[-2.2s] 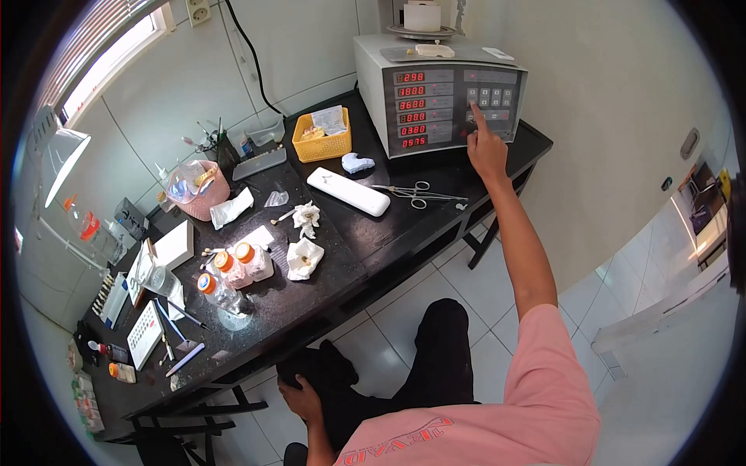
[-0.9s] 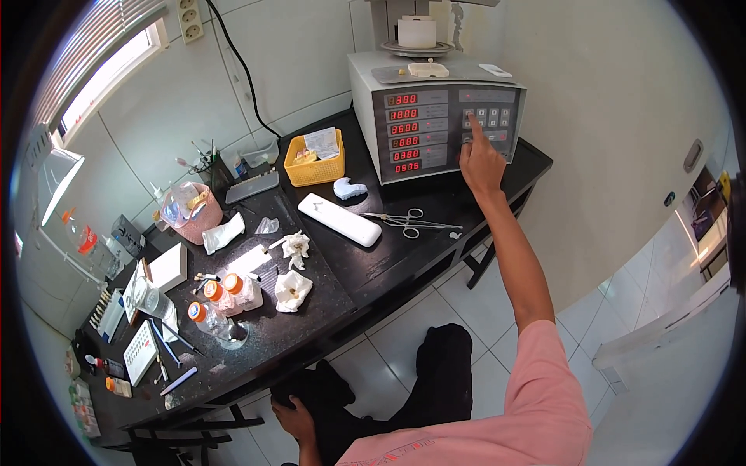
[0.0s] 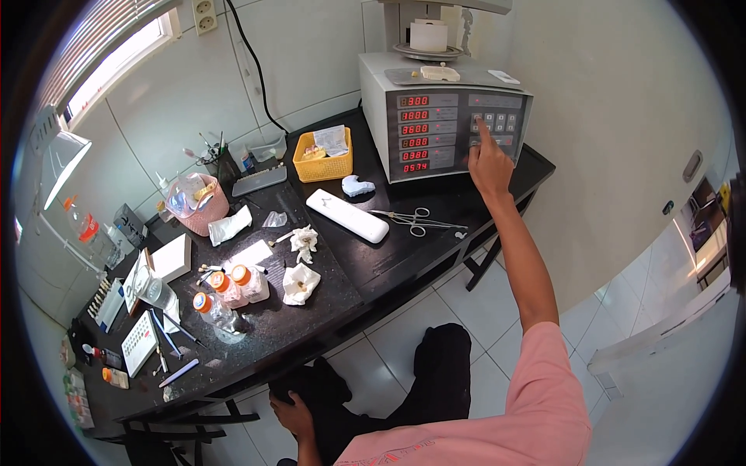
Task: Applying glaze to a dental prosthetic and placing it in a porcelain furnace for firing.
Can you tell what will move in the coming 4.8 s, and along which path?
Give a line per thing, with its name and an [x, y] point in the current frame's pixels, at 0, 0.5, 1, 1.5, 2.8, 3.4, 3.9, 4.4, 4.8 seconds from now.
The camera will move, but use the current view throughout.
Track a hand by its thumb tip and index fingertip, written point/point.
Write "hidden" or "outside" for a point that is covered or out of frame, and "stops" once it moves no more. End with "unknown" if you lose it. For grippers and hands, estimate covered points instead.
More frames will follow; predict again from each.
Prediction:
left hand: [289, 394]/[270, 392] [290, 393]/[270, 392] [290, 393]/[270, 392] [288, 394]/[269, 393] [290, 389]/[271, 391] [296, 394]/[272, 387] [363, 383]/[355, 367] [367, 371]/[358, 355] [368, 380]/[359, 365]
right hand: [479, 146]/[480, 120] [479, 148]/[481, 120] [476, 147]/[480, 118] [481, 153]/[487, 127] [476, 174]/[476, 143] [481, 169]/[480, 170] [500, 97]/[499, 101] [463, 55]/[466, 54] [445, 55]/[446, 52]

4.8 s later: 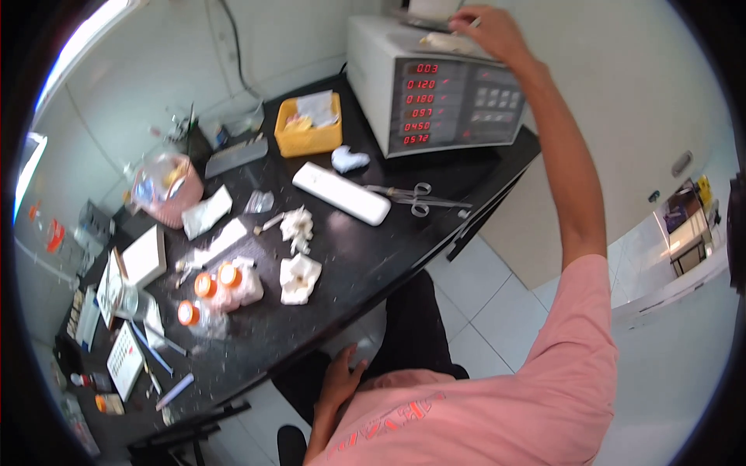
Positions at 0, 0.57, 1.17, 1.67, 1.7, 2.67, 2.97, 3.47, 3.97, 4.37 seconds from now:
metal tweezers: [446, 203] [446, 203] [451, 192] [313, 207] [312, 199] [273, 212] [252, 185] [234, 185] [209, 196] [108, 242]
small dark firing peg: hidden [279, 247] [279, 247] [279, 247] [279, 247] [267, 241] [244, 208] [217, 197] [198, 216] [110, 270]
left hand: [366, 361]/[354, 344] [377, 370]/[369, 342] [275, 339]/[275, 322] [285, 328]/[278, 313] [285, 327]/[279, 313] [303, 326]/[290, 312] [309, 327]/[295, 311] [308, 327]/[295, 312] [318, 329]/[301, 313] [325, 334]/[309, 316]
right hand: [462, 21]/[462, 18] [426, 139]/[410, 130] [452, 195]/[447, 187] [339, 189]/[326, 185] [330, 189]/[317, 186] [302, 184]/[287, 184] [275, 167]/[268, 163] [256, 178]/[257, 174] [232, 178]/[233, 174] [124, 197]/[105, 207]

